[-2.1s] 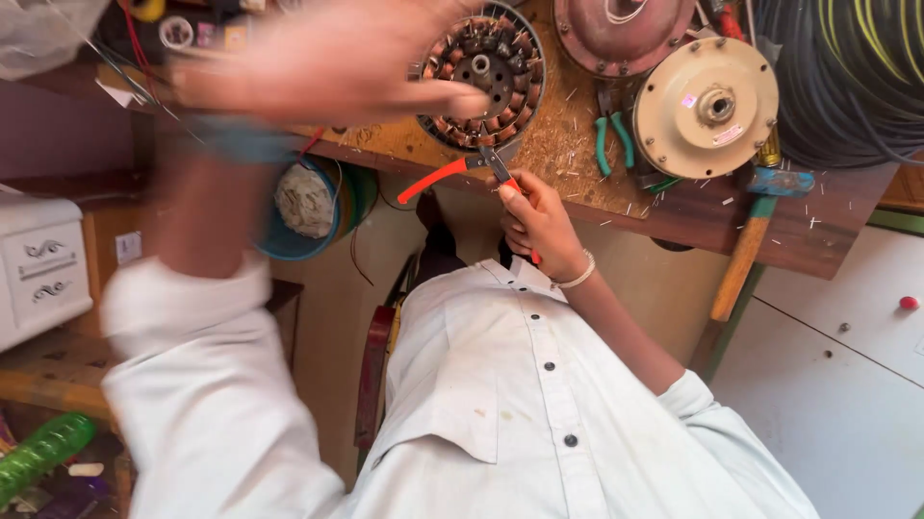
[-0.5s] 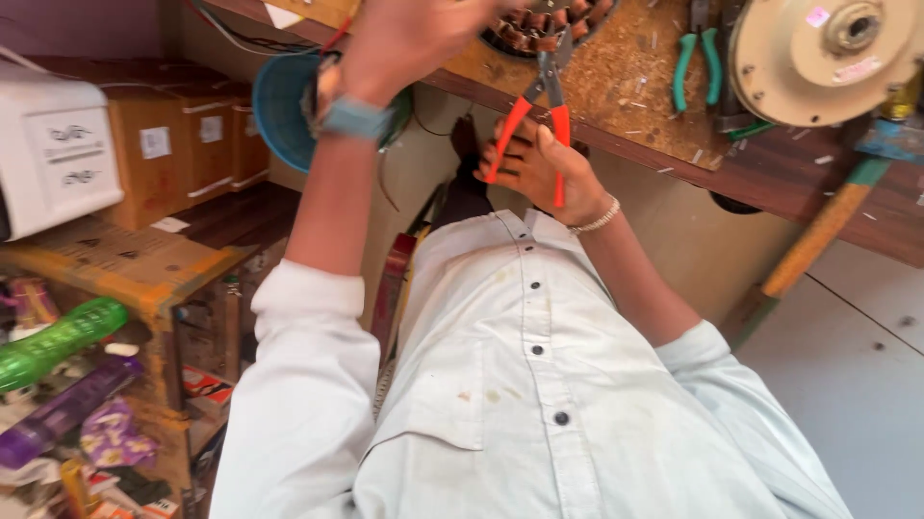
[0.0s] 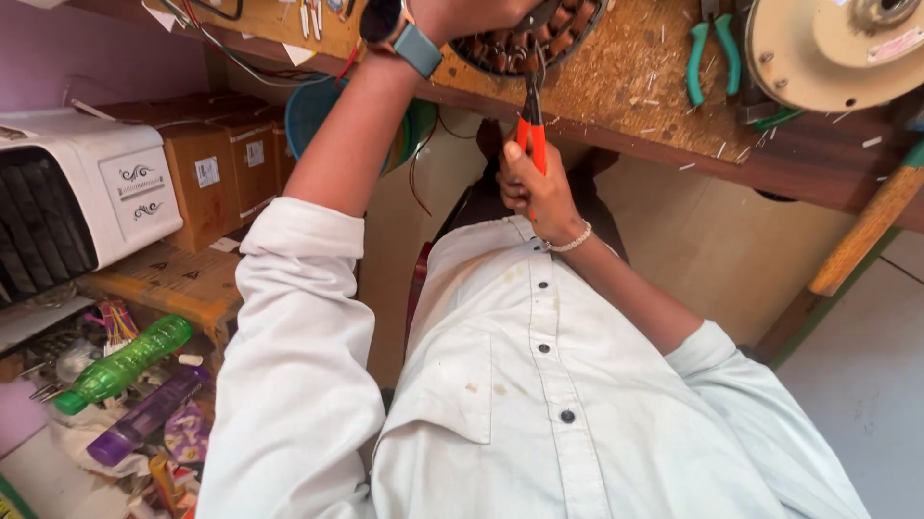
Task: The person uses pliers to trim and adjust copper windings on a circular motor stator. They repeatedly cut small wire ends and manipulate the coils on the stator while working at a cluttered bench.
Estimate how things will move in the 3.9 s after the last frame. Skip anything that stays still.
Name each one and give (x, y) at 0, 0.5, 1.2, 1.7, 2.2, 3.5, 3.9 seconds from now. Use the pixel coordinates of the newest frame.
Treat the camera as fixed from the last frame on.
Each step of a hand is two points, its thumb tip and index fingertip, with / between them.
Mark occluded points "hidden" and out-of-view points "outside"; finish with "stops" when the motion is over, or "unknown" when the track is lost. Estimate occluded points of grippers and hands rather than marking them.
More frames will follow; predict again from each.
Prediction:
red-handled cutting pliers: (531, 123) (592, 166) (658, 106) (630, 129) (605, 124) (583, 96) (577, 121)
motor stator with copper windings: hidden (532, 21) outside outside outside (504, 26) (504, 26)
right hand: (511, 149)/(515, 165) (571, 169)/(559, 165) (637, 104)/(625, 98) (623, 136)/(616, 123) (602, 134)/(603, 139) (601, 122)/(599, 121) (615, 143)/(604, 115)

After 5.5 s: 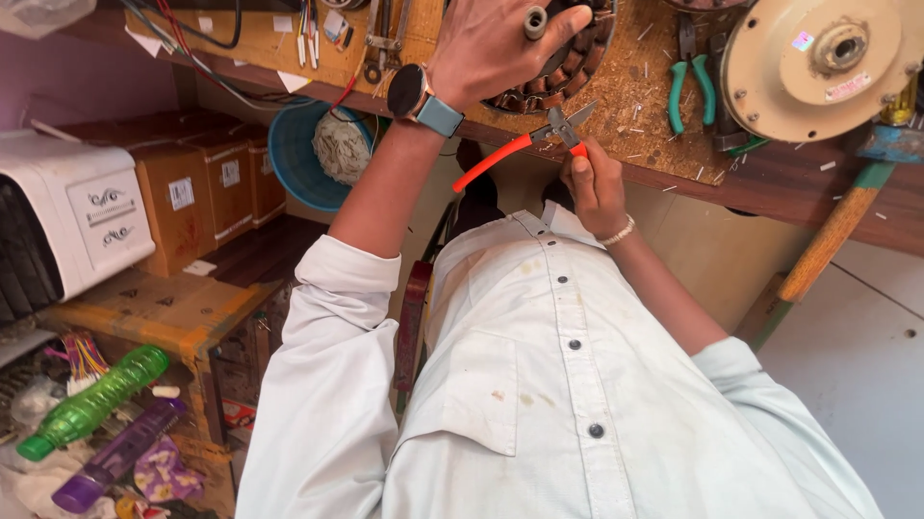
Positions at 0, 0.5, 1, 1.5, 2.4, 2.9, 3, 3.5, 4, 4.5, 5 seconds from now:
red-handled cutting pliers: (549, 141) (550, 143) (550, 123) (530, 121) (537, 126) (524, 136) (524, 132) (603, 163) (665, 139) (669, 138) (666, 158)
motor stator with copper windings: (541, 43) (535, 35) (526, 25) (526, 25) (526, 25) (540, 34) (543, 35) (539, 46) (526, 46) (527, 42) (520, 36)
right hand: (578, 156)/(569, 164) (582, 160)/(579, 147) (587, 150)/(564, 148) (528, 149)/(515, 138) (546, 138)/(487, 148) (502, 163)/(512, 183) (505, 160)/(513, 173) (594, 169)/(571, 182) (644, 145)/(632, 149) (674, 154)/(646, 145) (686, 160)/(650, 143)

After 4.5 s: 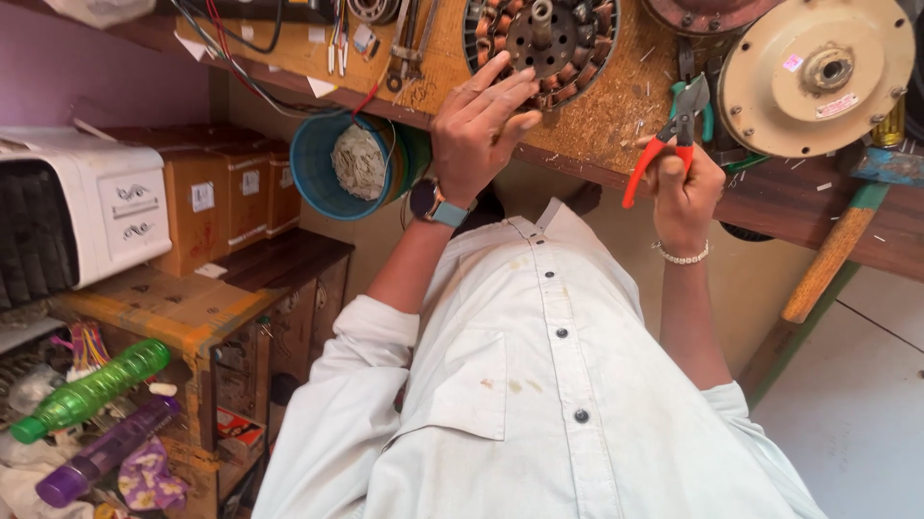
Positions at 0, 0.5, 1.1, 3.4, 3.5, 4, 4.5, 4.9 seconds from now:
red-handled cutting pliers: (671, 137) (669, 153) (604, 139) (555, 151) (551, 145) (552, 147) (558, 142) (568, 137)
left hand: (537, 105)/(533, 82) (619, 155)/(628, 191) (554, 127)/(542, 168) (493, 45)/(475, 16) (481, 93)/(471, 82) (528, 219)/(508, 232) (500, 160)/(498, 133) (516, 123)/(517, 93)
right hand: (677, 150)/(650, 146) (688, 154)/(654, 142) (614, 157)/(617, 165) (582, 157)/(571, 144) (580, 167)/(568, 137) (562, 157)/(518, 177) (535, 169)/(540, 178) (558, 155)/(567, 156)

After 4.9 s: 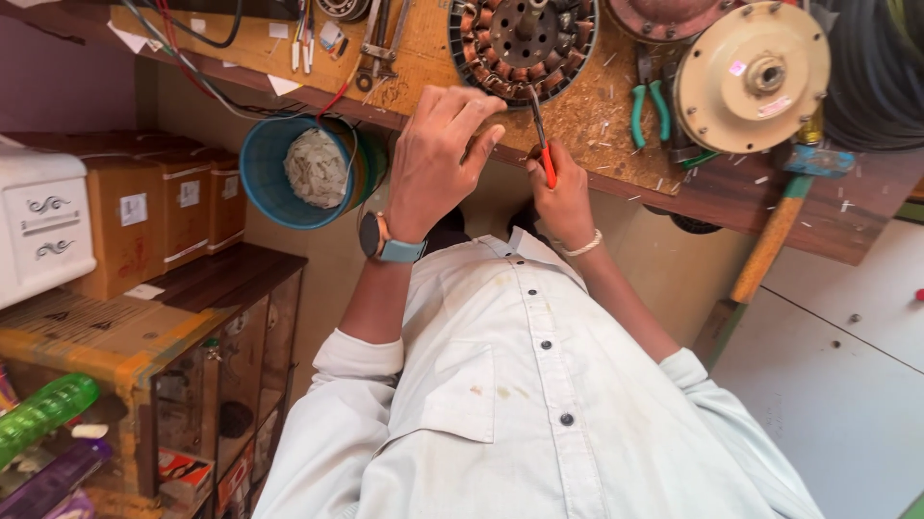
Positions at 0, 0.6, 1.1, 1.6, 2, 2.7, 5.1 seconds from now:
red-handled cutting pliers: (543, 144) (658, 155) (608, 79) (587, 143) (570, 139) (558, 135) (553, 143)
left hand: (500, 131)/(501, 101) (522, 67)/(526, 53) (425, 119)/(433, 119) (501, 167)/(514, 159) (530, 148)/(538, 209) (493, 74)/outside unknown
right hand: (534, 161)/(542, 163) (638, 178)/(645, 150) (646, 102)/(629, 66) (615, 154)/(608, 118) (592, 167)/(595, 132) (593, 151)/(579, 130) (580, 158)/(567, 146)

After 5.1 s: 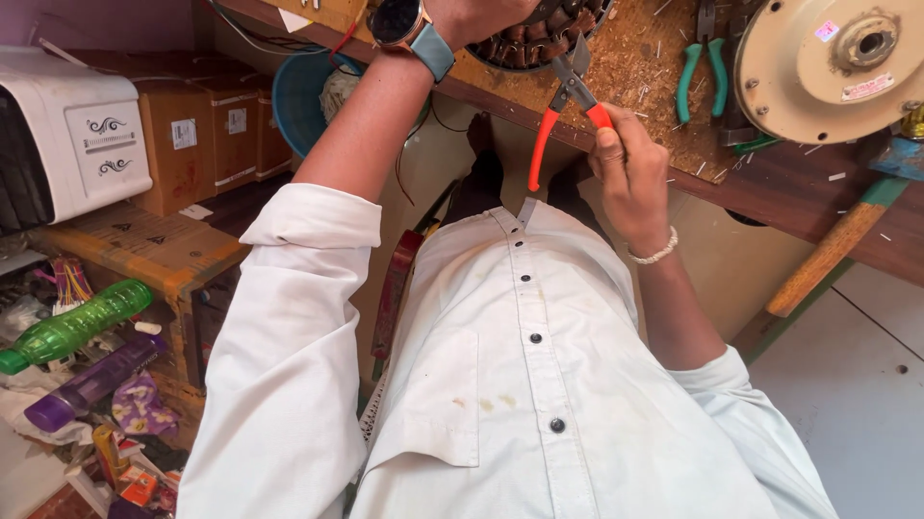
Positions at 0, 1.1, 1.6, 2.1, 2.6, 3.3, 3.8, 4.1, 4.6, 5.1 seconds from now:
red-handled cutting pliers: (570, 105) (523, 114) (525, 109) (649, 166) (634, 108) (621, 126) stops
motor stator with copper windings: hidden hidden hidden outside outside outside outside (492, 11) stops
right hand: (600, 127)/(590, 111) (544, 140)/(509, 132) (513, 140)/(526, 138) (622, 172)/(656, 138) (666, 102)/(681, 89) (681, 159)/(676, 153) (685, 151)/(680, 147) (691, 147)/(686, 142) (695, 125)/(685, 123) (532, 46)/outside

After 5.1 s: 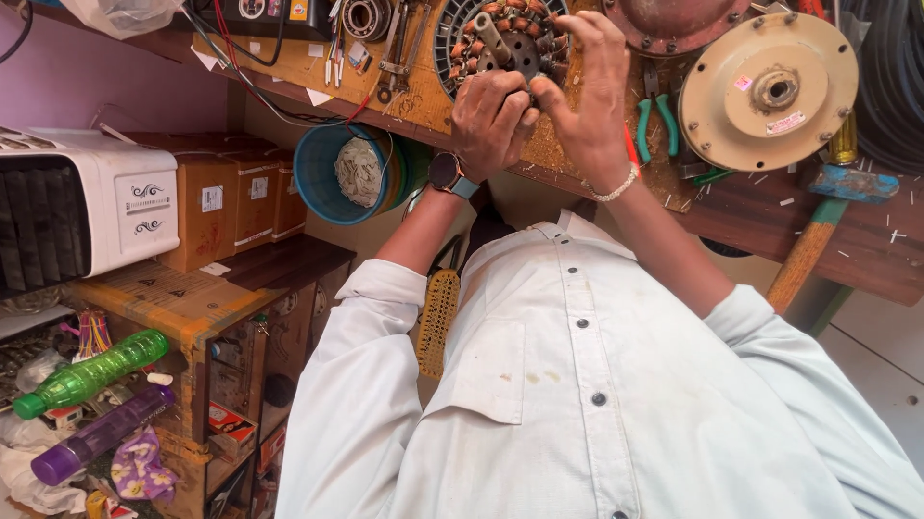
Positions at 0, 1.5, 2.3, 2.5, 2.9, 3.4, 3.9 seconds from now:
red-handled cutting pliers: (631, 147) (631, 147) (631, 147) (658, 114) (636, 109) (631, 24) (631, 24)
motor stator with copper windings: (511, 58) (612, 25) (541, 23) (541, 23) (541, 23) (541, 23) (531, 20)
green-handled pliers: (655, 112) (655, 112) (655, 112) (655, 112) (655, 112) (656, 77) (658, 118)
left hand: (540, 106)/(526, 98) outside (451, 69)/(457, 63) (467, 75)/(474, 70) (439, 97)/(447, 93) (453, 85)/(454, 77) (547, 92)/outside
right hand: (541, 78)/(572, 20) (649, 31)/outside (654, 146)/(658, 134) (674, 134)/(679, 124) (629, 144)/(656, 86) (646, 111)/(676, 76) (669, 143)/(704, 100)

